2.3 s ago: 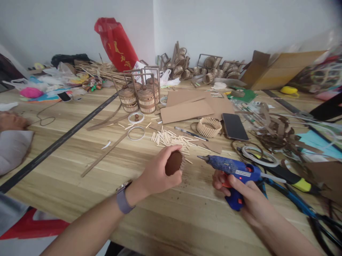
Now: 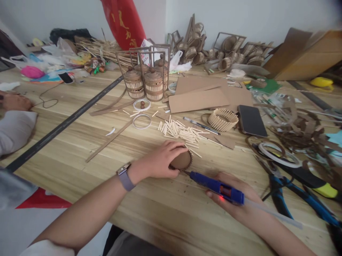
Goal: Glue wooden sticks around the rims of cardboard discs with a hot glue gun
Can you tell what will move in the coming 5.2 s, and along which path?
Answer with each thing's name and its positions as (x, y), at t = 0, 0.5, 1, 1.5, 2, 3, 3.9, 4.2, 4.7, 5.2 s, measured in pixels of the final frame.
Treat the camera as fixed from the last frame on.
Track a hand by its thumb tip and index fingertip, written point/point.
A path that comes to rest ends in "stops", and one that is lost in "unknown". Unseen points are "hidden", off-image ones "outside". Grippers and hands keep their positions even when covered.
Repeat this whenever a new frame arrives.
blue hot glue gun: (219, 188) (217, 188) (216, 187) (216, 186) (221, 192) (213, 216) stops
short wooden stick: hidden hidden hidden hidden hidden (193, 150) (186, 165) (184, 166) stops
right hand: (206, 189)/(213, 193) (205, 188)/(211, 191) (205, 188)/(213, 192) (205, 188)/(213, 192) (209, 193)/(211, 191) (201, 153)/(195, 148) (187, 164)/(184, 168) (185, 166)/(182, 169) (184, 165)/(180, 170) (184, 164)/(184, 174)

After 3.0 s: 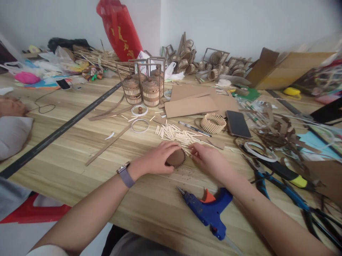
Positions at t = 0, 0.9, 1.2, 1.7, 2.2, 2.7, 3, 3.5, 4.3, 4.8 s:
blue hot glue gun: (208, 210) (208, 210) (208, 210) (208, 210) (208, 210) (208, 210) (208, 210) (208, 210) (218, 197) (210, 193)
short wooden stick: (188, 151) (182, 164) (180, 166) stops
left hand: (170, 167)/(183, 149) (171, 168)/(184, 150) (171, 168)/(184, 150) (172, 168)/(184, 150) (172, 168)/(184, 152) (172, 168)/(184, 151) (172, 169)/(183, 149) (175, 172)/(183, 150) (178, 169)/(186, 151) (177, 169)/(186, 150)
right hand: (195, 154)/(190, 150) (183, 163)/(181, 167) (182, 165)/(179, 169) (181, 164)/(177, 169) (180, 164)/(181, 173) (180, 164)/(180, 172) (181, 165)/(179, 171) (209, 191)/(191, 189) (215, 188)/(205, 185) (210, 187)/(206, 187)

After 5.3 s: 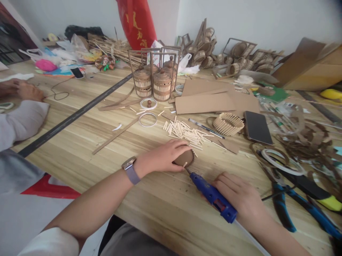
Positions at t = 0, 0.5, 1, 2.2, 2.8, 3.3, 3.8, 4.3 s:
blue hot glue gun: (214, 196) (213, 195) (212, 194) (225, 188) (216, 199) (219, 194) stops
right hand: (213, 190)/(212, 193) (213, 187)/(212, 192) (212, 187)/(213, 193) (218, 183)/(219, 185) (217, 191)/(227, 200) (218, 146)/(213, 146) (218, 153)/(212, 149) (212, 149)/(211, 153)

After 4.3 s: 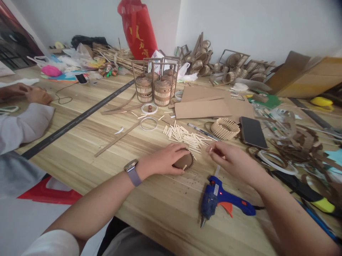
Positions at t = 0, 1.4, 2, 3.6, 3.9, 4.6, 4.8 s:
blue hot glue gun: (217, 196) (217, 196) (217, 196) hidden (243, 180) (221, 184) (219, 184)
short wooden stick: (211, 151) (186, 167) stops
right hand: (210, 152)/(209, 156) (189, 167)/(186, 172) (189, 168)/(187, 171) unknown

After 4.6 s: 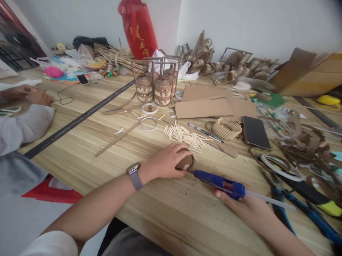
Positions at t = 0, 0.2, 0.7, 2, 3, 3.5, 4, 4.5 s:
short wooden stick: hidden hidden hidden hidden hidden (193, 149) (200, 156) (196, 161)
right hand: (214, 190)/(216, 193) (213, 189)/(214, 190) (212, 190)/(211, 185) (211, 188)/(212, 188) (222, 182)/(234, 195) (198, 149)/(194, 150) (205, 159)/(199, 154) (199, 163)/(195, 164)

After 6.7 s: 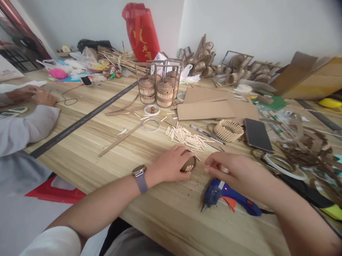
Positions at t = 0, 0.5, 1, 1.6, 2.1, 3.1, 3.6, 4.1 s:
blue hot glue gun: (221, 192) (221, 190) (232, 182) (231, 178) (226, 182) stops
right hand: (206, 168)/(209, 172) (236, 201)/(232, 198) (230, 194)/(225, 185) (218, 183)/(218, 182) (216, 185)/(220, 189) (216, 184)/(219, 187) (215, 185)/(219, 188) (215, 183)/(222, 190)

